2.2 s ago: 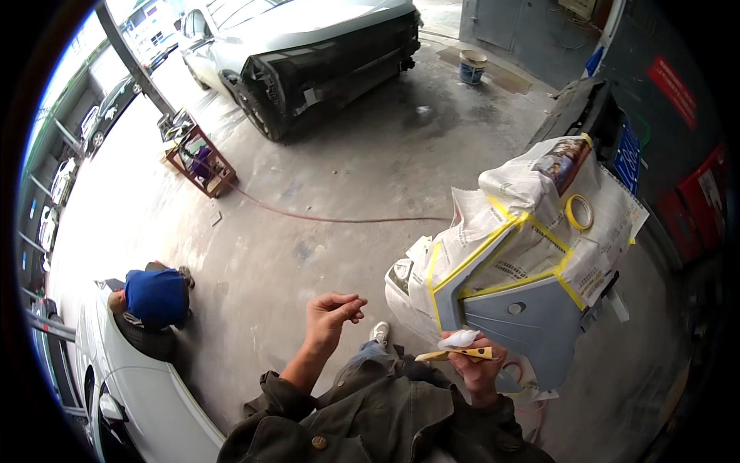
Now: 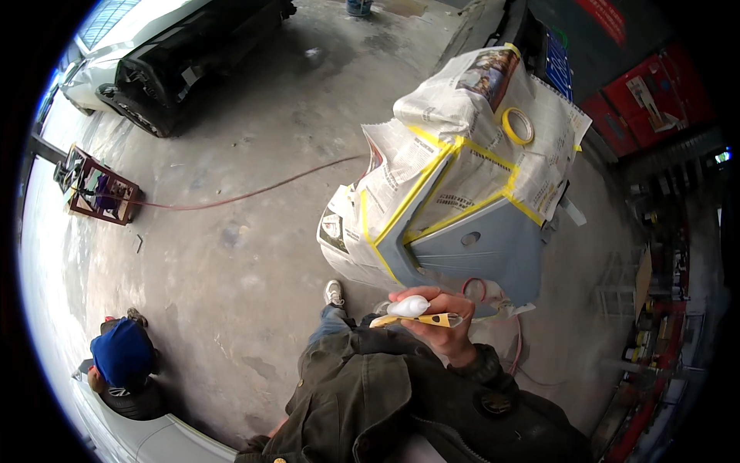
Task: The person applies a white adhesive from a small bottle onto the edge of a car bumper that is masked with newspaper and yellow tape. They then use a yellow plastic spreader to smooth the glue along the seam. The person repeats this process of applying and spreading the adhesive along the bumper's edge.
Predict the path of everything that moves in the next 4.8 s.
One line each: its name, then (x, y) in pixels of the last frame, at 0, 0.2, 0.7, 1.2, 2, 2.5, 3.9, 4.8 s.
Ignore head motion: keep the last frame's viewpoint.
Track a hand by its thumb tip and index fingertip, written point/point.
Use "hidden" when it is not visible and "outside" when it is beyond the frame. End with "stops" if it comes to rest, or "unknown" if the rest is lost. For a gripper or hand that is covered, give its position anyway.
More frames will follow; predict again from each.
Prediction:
small white glue bottle: (409, 307) (405, 307) (406, 306) (399, 309) (405, 314) (467, 294) (460, 234) (461, 229)
yellow perforated spreader sheet: (419, 321) (416, 320) (410, 318) (400, 322) (405, 327) (468, 306) (496, 256) (493, 263)
right hand: (404, 320)/(414, 315) (401, 321)/(409, 315) (398, 319)/(407, 314) (391, 322)/(399, 317) (398, 325)/(407, 323) (460, 304)/(466, 299) (496, 255)/(500, 250) (492, 261)/(494, 255)

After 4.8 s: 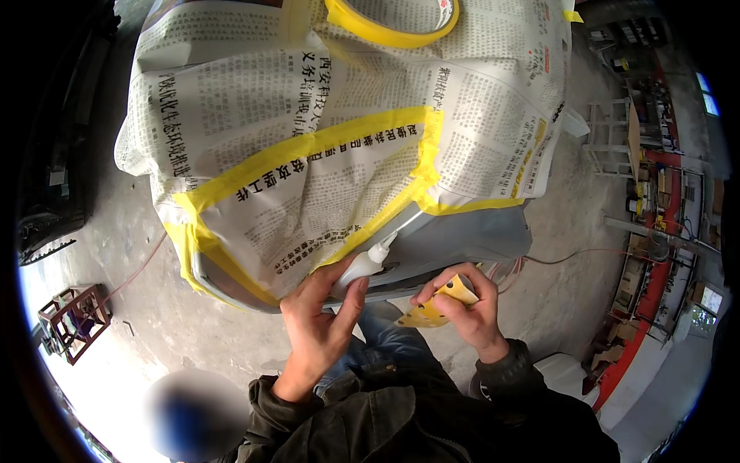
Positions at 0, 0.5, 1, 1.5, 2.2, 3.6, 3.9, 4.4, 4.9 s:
small white glue bottle: (363, 266) (346, 310) (385, 331) (386, 312) (394, 303) (381, 278) (379, 279) (383, 281) (388, 286)
yellow perforated spreader sheet: (439, 303) (422, 290) (410, 304) (385, 290) (314, 326) (298, 341) stops
left hand: (358, 283)/(348, 262) (343, 322)/(342, 305) (378, 339)/(381, 316) (385, 327)/(377, 304) (310, 356)/(307, 336) (285, 364)/(291, 345) stops
right hand: (437, 298)/(439, 287) (417, 254)/(424, 250) (409, 303)/(415, 289) (420, 328)/(429, 309) (385, 315)/(388, 300) (383, 283)/(373, 287) (382, 282)/(371, 286) (387, 287)/(376, 283) (390, 288)/(382, 283)

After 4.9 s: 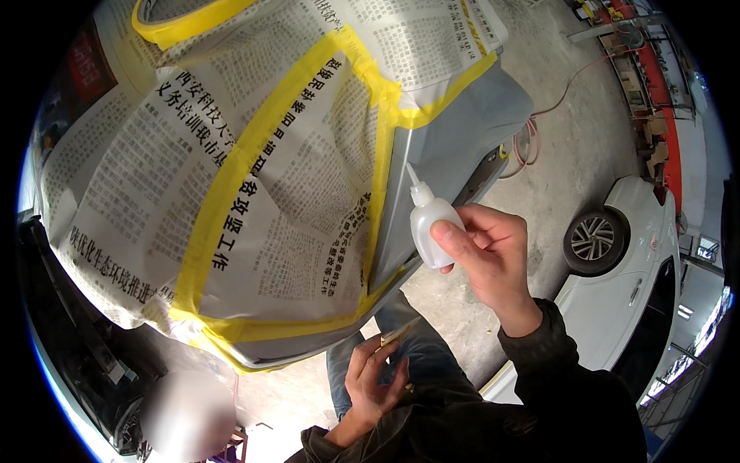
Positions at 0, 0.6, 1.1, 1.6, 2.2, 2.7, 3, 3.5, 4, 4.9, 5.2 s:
small white glue bottle: (435, 229) (440, 229) (442, 229) (441, 230) (444, 229) (445, 229) (447, 228) (449, 229) (450, 229) (430, 231) (411, 230)
right hand: (438, 230)/(428, 231) (441, 229)/(434, 230) (442, 229)/(437, 229) (442, 228)/(437, 230) (443, 229)/(441, 233) stops

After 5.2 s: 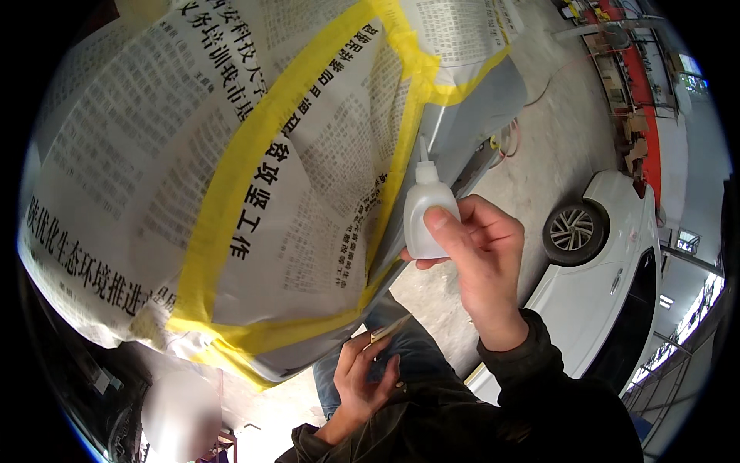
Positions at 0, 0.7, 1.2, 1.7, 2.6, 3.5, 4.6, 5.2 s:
small white glue bottle: (429, 215) (411, 211) (403, 212) (404, 212) (410, 214) (404, 208) (410, 217) (454, 276)
yellow perforated spreader sheet: (388, 329) (371, 339) (367, 341) (369, 340) (371, 339) (371, 338) (371, 338) (380, 340)
left hand: (393, 359)/(386, 339) (370, 369)/(364, 349) (367, 370)/(361, 351) (368, 370)/(362, 351) (369, 370)/(363, 350) (372, 368)/(366, 348) (373, 369)/(367, 348) (382, 373)/(374, 351)
right hand: (432, 216)/(427, 225) (413, 216)/(407, 222) (407, 216)/(399, 223) (412, 215)/(401, 224) (416, 218)/(406, 225) (412, 211)/(401, 220) (420, 217)/(409, 230) (443, 296)/(442, 280)

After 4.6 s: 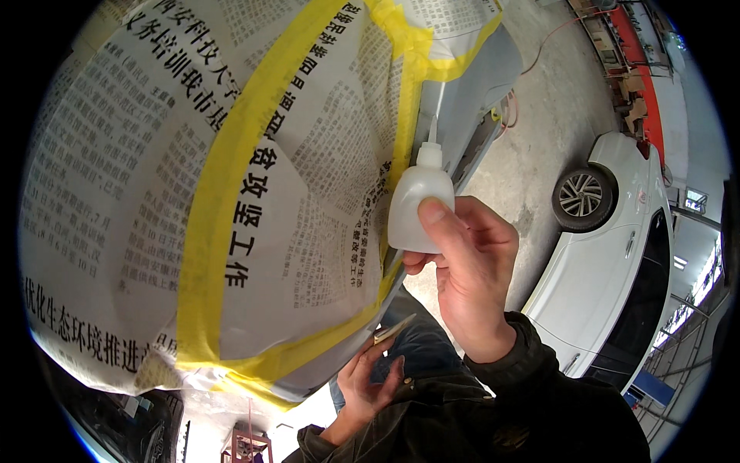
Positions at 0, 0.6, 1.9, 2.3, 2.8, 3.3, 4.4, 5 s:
small white glue bottle: (420, 204) (471, 259) (488, 312) (463, 318) (454, 320) (450, 322) (472, 319) (469, 323)
yellow perforated spreader sheet: (393, 329) (402, 331) (500, 263) (496, 186) (470, 152) (464, 159) (536, 233) (555, 295)
left hand: (398, 360)/(389, 339) (407, 363)/(397, 342) (493, 322)/(485, 302) (473, 326)/(462, 308) (465, 326)/(455, 311) (460, 328)/(450, 312) (473, 328)/(468, 307) (479, 323)/(476, 310)
right hand: (431, 203)/(420, 218) (462, 281)/(459, 265) (497, 247)/(481, 236) (487, 155)/(484, 153) (435, 116)/(453, 114) (428, 124)/(454, 128) (519, 155)/(518, 176) (505, 270)/(500, 285)

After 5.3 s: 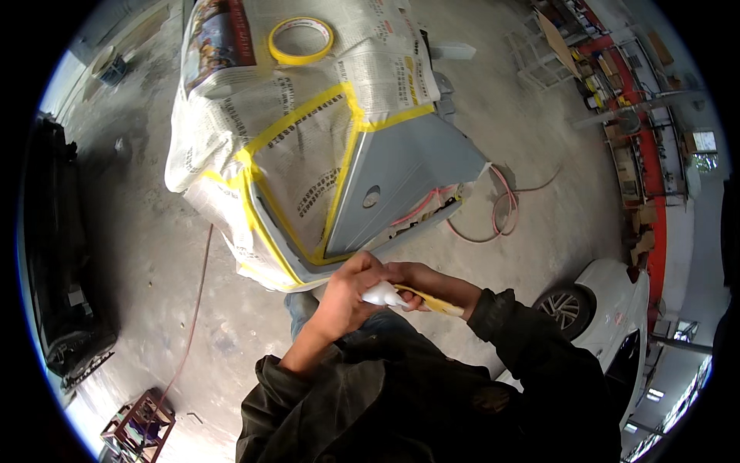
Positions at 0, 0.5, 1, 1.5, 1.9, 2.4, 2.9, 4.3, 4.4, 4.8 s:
small white glue bottle: (382, 295) (368, 262) (364, 268) (365, 277) (367, 283) (363, 281) (360, 279) (355, 281) (353, 281) (350, 278)
yellow perforated spreader sheet: (430, 301) (407, 239) (383, 204) (377, 203) (368, 212) (368, 207) (371, 211) (379, 194) (375, 209) (379, 192)
left hand: (388, 304)/(397, 278) (388, 259)/(380, 253) (375, 263)/(372, 248) (374, 278)/(371, 263) (373, 285)/(372, 272) (372, 285)/(372, 270) (371, 279)/(370, 267) (366, 276)/(366, 264) (364, 275)/(365, 264) (363, 270)/(363, 261)
right hand: (382, 268)/(382, 286) (418, 224)/(410, 216) (378, 154)/(388, 165) (385, 154)/(398, 169) (380, 162)/(393, 178) (376, 158)/(388, 174) (377, 165)/(392, 180) (376, 154)/(392, 170) (370, 170)/(386, 185) (373, 152)/(387, 164)

